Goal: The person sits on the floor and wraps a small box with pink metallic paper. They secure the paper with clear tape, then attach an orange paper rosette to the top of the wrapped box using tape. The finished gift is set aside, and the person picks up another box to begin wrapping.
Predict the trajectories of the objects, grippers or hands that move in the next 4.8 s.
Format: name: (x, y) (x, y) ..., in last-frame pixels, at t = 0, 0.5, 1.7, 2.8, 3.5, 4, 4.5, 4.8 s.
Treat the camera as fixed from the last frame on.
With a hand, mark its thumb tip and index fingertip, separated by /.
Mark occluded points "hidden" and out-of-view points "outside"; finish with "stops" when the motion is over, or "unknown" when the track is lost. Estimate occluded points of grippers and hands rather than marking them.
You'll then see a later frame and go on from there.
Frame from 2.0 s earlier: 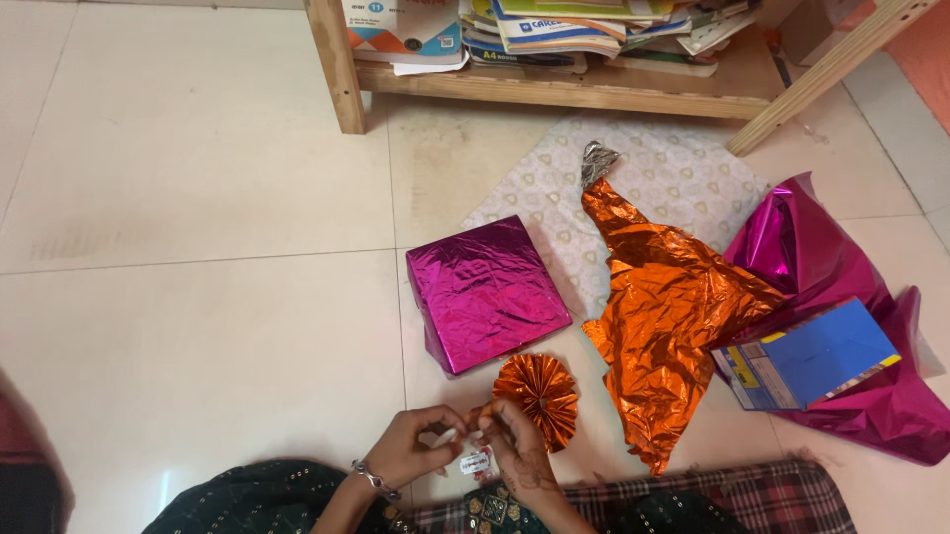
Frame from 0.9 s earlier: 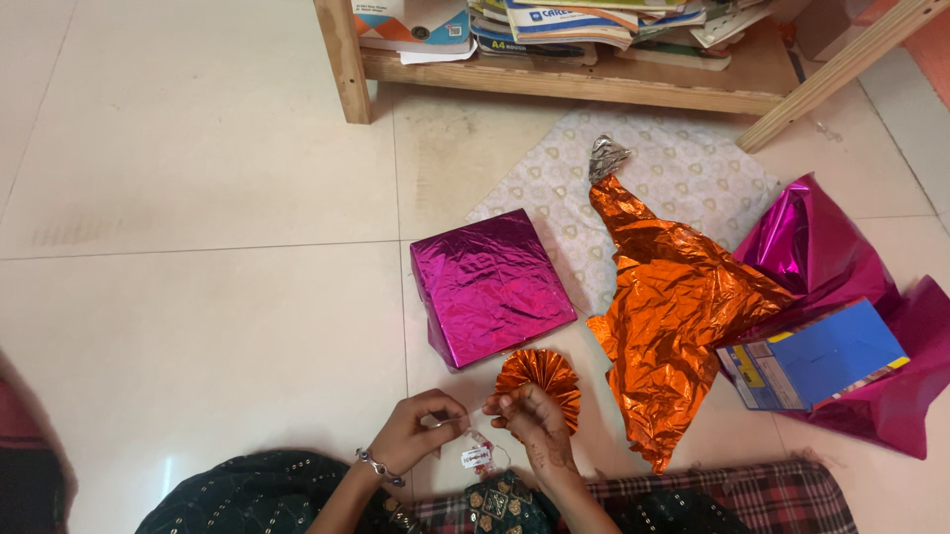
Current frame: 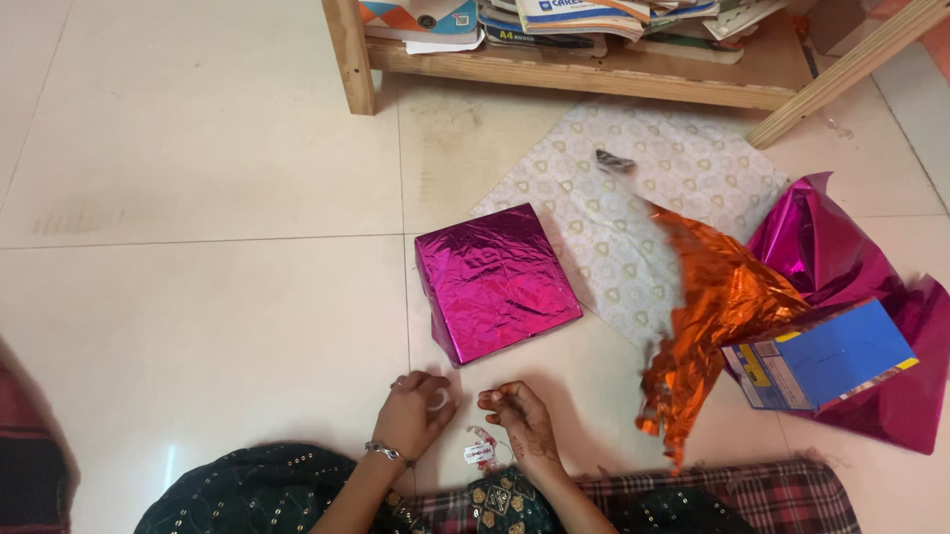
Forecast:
small roll of clear tape: (438, 399) (453, 405) (455, 387) (493, 388) (486, 391) (485, 402) (482, 394) (477, 398)
left hand: (451, 405)/(445, 386) (480, 464)/(479, 444) (459, 400)/(457, 393) (478, 393)/(475, 386) (472, 390)/(474, 386) (479, 402)/(479, 395) (473, 393)/(476, 384) (478, 391)/(477, 386)
right hand: (495, 394)/(492, 398) (494, 395)/(491, 399) (510, 401)/(507, 398) (522, 402)/(519, 403) (523, 397)/(519, 400) stops

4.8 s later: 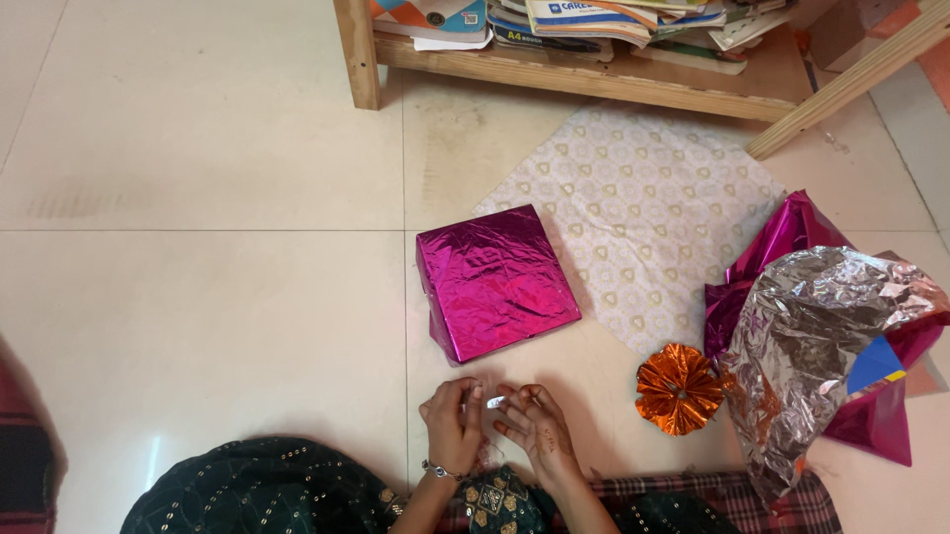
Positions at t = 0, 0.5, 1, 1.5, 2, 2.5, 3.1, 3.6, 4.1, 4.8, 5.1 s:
small roll of clear tape: (475, 398) (481, 398) (480, 392) hidden hidden hidden (457, 384) (446, 384) (441, 383) hidden hidden
strip of clear tape: (496, 400) (514, 395) (516, 392) (518, 390) (520, 388) (516, 394) hidden hidden hidden hidden hidden
left hand: (477, 391)/(476, 386) (483, 395)/(484, 386) (483, 404)/(486, 397) (473, 393)/(473, 383) (495, 407)/(500, 400) (486, 411)/(497, 397) (483, 408)/(494, 391) (474, 405)/(486, 384) (468, 401)/(478, 380) (468, 404)/(479, 382) (466, 388)/(473, 375)
right hand: (525, 398)/(521, 397) (531, 395)/(525, 390) (534, 395)/(532, 393) (531, 390)/(523, 394) (559, 381)/(554, 382) (545, 380)/(542, 385) (539, 382)/(535, 388) (531, 387)/(523, 391) (523, 390)/(515, 391) (524, 388)/(518, 392) (531, 387)/(524, 393)

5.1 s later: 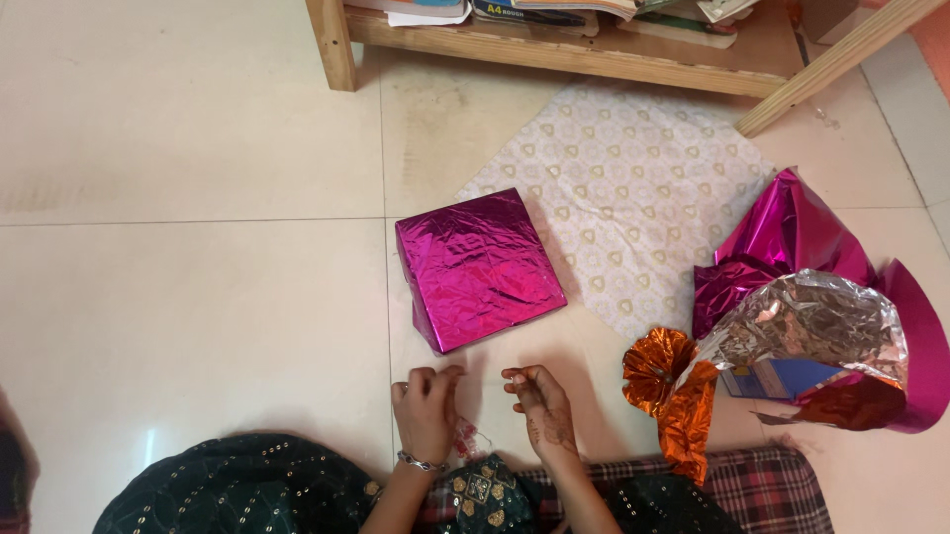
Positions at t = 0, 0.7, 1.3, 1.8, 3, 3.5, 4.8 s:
left hand: (452, 379)/(458, 366) (467, 381)/(469, 373) (467, 396)/(477, 383) (474, 407)/(490, 381) (450, 386)/(460, 363) (441, 372)/(442, 359) (470, 409)/(467, 398)
right hand: (518, 376)/(511, 383) (536, 371)/(534, 372) (545, 361)/(538, 368) (541, 360)/(533, 367) (533, 365)/(526, 374) (526, 374)/(518, 378) (532, 394)/(527, 393)

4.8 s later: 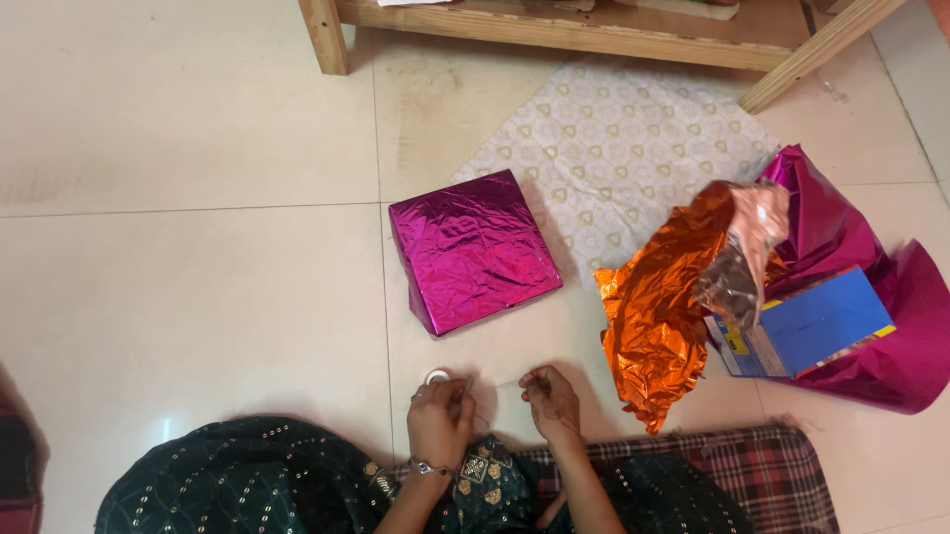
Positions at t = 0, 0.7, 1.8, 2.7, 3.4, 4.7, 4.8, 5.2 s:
left hand: (466, 394)/(463, 383) (463, 401)/(458, 391) (470, 404)/(465, 396) (474, 403)/(466, 410) (479, 406)/(469, 411) (446, 397)/(456, 369) (442, 395)/(453, 369) (433, 397)/(445, 371)

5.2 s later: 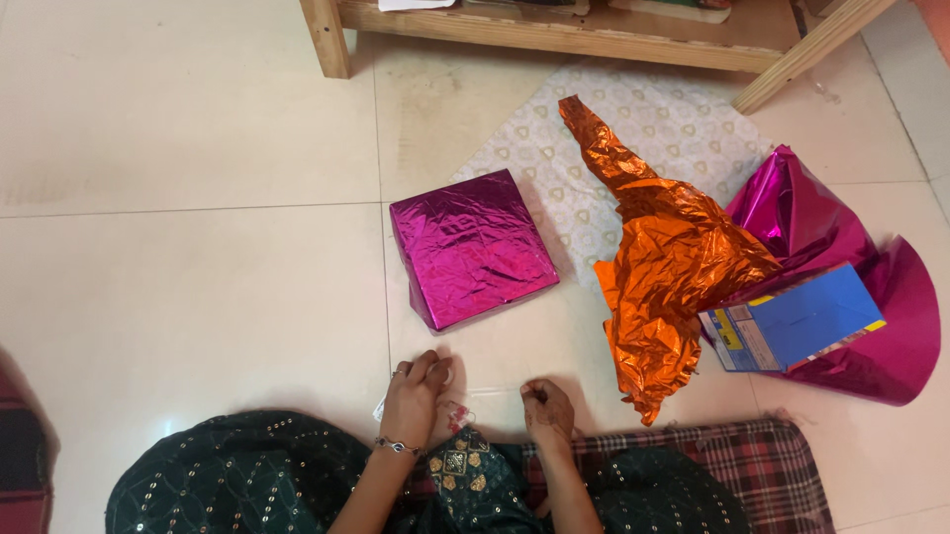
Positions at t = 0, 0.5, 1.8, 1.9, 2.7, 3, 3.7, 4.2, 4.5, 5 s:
small roll of clear tape: (442, 375) (441, 374) (404, 369) stops
strip of clear tape: (493, 390) (515, 378) (525, 369) (526, 368) (515, 370) stops
left hand: (434, 389)/(447, 363) (433, 391)/(447, 363) (435, 370)/(427, 358) (425, 357)/(451, 372) (460, 405)/(493, 421) (471, 426)/(499, 447) (489, 447)/(497, 451) (484, 444)/(498, 459) (485, 450)/(500, 464) (481, 453)/(501, 467)
right hand: (526, 388)/(529, 390) (549, 388)/(549, 389) (559, 383)/(550, 390) (560, 382)/(549, 392) (556, 381)/(546, 381) stops

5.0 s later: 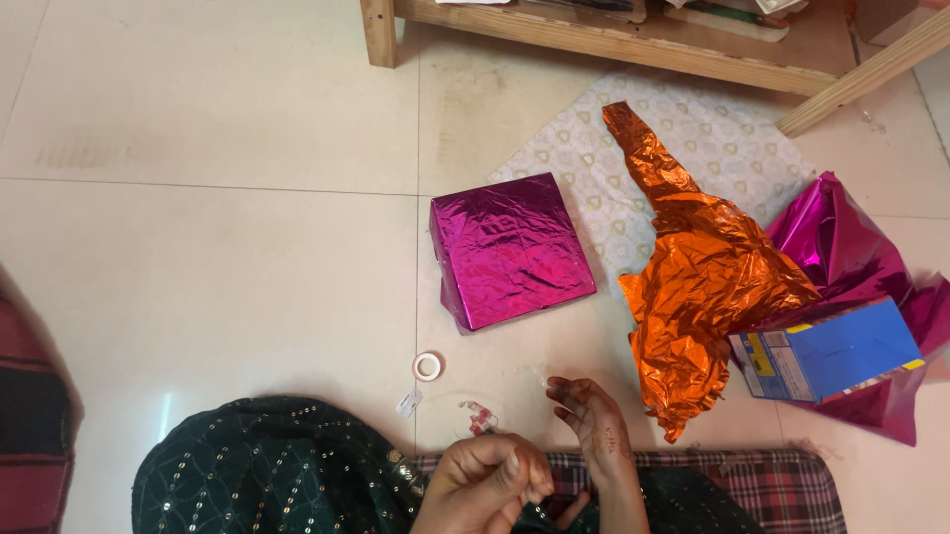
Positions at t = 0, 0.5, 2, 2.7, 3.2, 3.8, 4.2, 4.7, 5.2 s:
orange foil rosette: hidden hidden (662, 379) (662, 379) (677, 368) (624, 372) (605, 378) (602, 290) (521, 205)
left hand: (516, 458)/(534, 474) (514, 443)/(531, 470) (509, 390)/(505, 397) (507, 384)/(502, 392) (493, 370)/(497, 379) (473, 363)/(479, 360) (434, 350)/(440, 354) (427, 328)/(435, 325) (434, 320)/(442, 326)
right hand: (583, 388)/(571, 390) (582, 388)/(570, 389) (567, 386)/(557, 390) (577, 371)/(584, 367) (663, 379)/(689, 368) (637, 375)/(654, 378) (602, 379)/(622, 370) (609, 302)/(609, 282) (540, 203)/(519, 177)

